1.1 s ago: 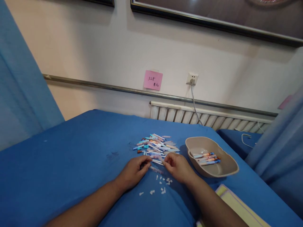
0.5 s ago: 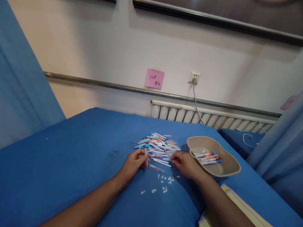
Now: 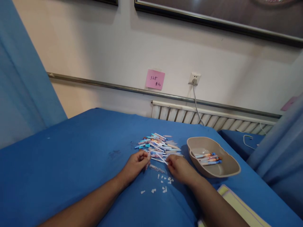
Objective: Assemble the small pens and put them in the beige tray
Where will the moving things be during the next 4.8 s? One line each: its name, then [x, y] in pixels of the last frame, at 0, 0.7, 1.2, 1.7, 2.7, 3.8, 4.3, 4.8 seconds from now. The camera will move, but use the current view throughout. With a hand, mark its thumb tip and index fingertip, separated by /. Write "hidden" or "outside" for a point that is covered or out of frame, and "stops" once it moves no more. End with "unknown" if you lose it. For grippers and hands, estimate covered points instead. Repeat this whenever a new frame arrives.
translucent pen grip section: [149, 157] [157, 169] [158, 169] [158, 167] [154, 164] [143, 151] [146, 152] [151, 161]
pale pink pen barrel: [157, 169] [157, 169] [157, 169] [157, 169] [157, 169] [157, 169] [156, 170] [176, 149]
white pen refill: [163, 160] [173, 147] [171, 148] [165, 153] [158, 159] [145, 142] [149, 145] [157, 156]
left hand: [152, 156]/[150, 161] [160, 173]/[160, 175] [160, 174]/[160, 177] [160, 173]/[159, 175] [157, 166]/[156, 168] [146, 150]/[147, 152] [148, 152]/[150, 155] [155, 162]/[155, 164]
right hand: [170, 166]/[166, 163] [169, 153]/[178, 138] [166, 155]/[175, 139] [165, 156]/[170, 141] [165, 158]/[160, 151] [172, 159]/[170, 159] [164, 172]/[160, 168] [173, 150]/[177, 143]

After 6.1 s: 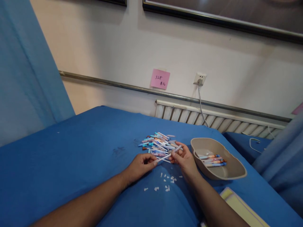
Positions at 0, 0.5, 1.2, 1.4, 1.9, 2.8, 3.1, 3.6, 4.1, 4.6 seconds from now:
translucent pen grip section: [155, 162] [151, 160] [151, 161] [152, 161] [152, 161] [151, 158] [151, 157] [151, 157] [151, 160] [151, 160]
pale pink pen barrel: [176, 150] [172, 160] [166, 161] [163, 162] [163, 162] [162, 159] [165, 158] [165, 159] [165, 162] [161, 161]
left hand: [159, 164]/[159, 166] [158, 162]/[158, 163] [158, 163]/[157, 164] [158, 164]/[158, 164] [158, 164]/[158, 163] [158, 160]/[157, 159] stops
right hand: [173, 152]/[176, 143] [166, 161]/[168, 160] [166, 163]/[166, 164] [166, 162]/[168, 169] [166, 162]/[168, 167] [166, 160]/[166, 162] [166, 160]/[167, 161] [165, 162]/[166, 163] [165, 164]/[165, 163] [166, 160]/[167, 164]

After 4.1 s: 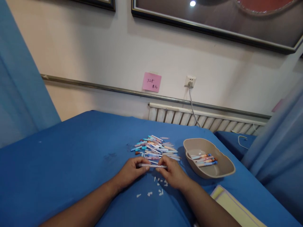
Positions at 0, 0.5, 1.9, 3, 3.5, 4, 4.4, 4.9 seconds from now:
translucent pen grip section: [144, 165] [144, 166] [150, 165] [172, 153] hidden hidden hidden hidden
pale pink pen barrel: [158, 166] [154, 166] [164, 160] [181, 144] [196, 157] [210, 168] stops
left hand: [150, 168]/[150, 168] [151, 167]/[149, 166] [151, 168]/[149, 167] [175, 156]/[174, 156] [202, 165]/[203, 161] [170, 150]/[170, 151] [133, 152]/[133, 153] [140, 160]/[141, 156]
right hand: [158, 169]/[159, 167] [159, 164]/[160, 168] [161, 160]/[163, 160] [158, 154]/[156, 158] unknown

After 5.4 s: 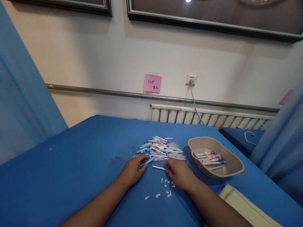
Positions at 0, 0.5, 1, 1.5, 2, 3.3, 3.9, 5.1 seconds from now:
white pen refill: [160, 168] [161, 175] [160, 174] [160, 174] [160, 174] [173, 157] [176, 154] [173, 155]
light blue pen barrel: [149, 161] [155, 167] stops
translucent lavender pen barrel: hidden hidden [175, 170] [174, 174] [167, 164] [151, 161] [160, 166] [161, 166]
left hand: [147, 165]/[150, 159] [151, 169]/[154, 165] [152, 165]/[154, 165] [152, 165]/[154, 166] [151, 165]/[154, 165] [150, 160]/[148, 160] [156, 168]/[153, 166] [158, 172]/[156, 170]
right hand: [168, 170]/[166, 168] [170, 175]/[168, 172] [177, 154]/[176, 158] [174, 168]/[176, 159] [169, 168]/[168, 160] [171, 166]/[169, 153] [172, 153]/[181, 140] [172, 153]/[176, 143]

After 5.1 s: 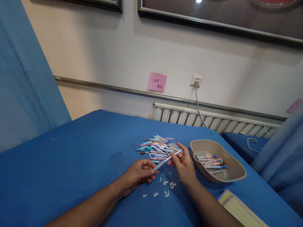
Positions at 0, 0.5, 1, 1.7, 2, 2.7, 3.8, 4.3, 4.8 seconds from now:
white pen refill: [174, 155] [165, 163] [158, 153] [161, 158] [159, 169] [164, 155] [163, 159] [162, 155] [163, 160]
translucent lavender pen barrel: [160, 165] [161, 166] [155, 157] [154, 160] [155, 169] [147, 154] [149, 163] [146, 160] [141, 156]
left hand: [158, 171]/[155, 168] [157, 170]/[157, 171] [153, 163]/[153, 163] [152, 162]/[151, 162] [155, 171]/[157, 172] [148, 156]/[147, 156] [158, 170]/[159, 167] [155, 162]/[152, 167] [151, 158]/[149, 160]
right hand: [173, 153]/[177, 143] [168, 159]/[163, 152] [171, 156]/[168, 151] [166, 164]/[164, 153] [163, 170]/[159, 172] [167, 161]/[166, 160] [157, 166]/[160, 171] [164, 159]/[161, 167] [168, 159]/[169, 164]

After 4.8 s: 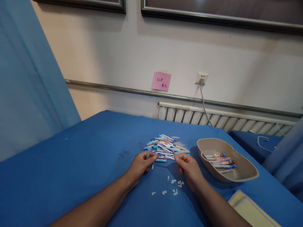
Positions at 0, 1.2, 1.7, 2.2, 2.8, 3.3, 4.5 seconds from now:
white pen refill: [170, 158] [173, 161] [170, 163] [167, 163] [169, 164] [170, 162] [172, 161]
translucent lavender pen barrel: [149, 153] [152, 157] [151, 157] [149, 161] [150, 165] [149, 167] [144, 156]
left hand: [158, 156]/[156, 158] [162, 161]/[160, 164] [161, 159]/[159, 163] [162, 163]/[162, 159] [162, 164]/[164, 160] [160, 161]/[164, 158] [159, 156]/[160, 155]
right hand: [175, 157]/[176, 162] [173, 159]/[176, 163] [170, 162]/[172, 167] [171, 163]/[172, 167] [169, 163]/[170, 168] [170, 160]/[172, 166] [172, 161]/[175, 165]

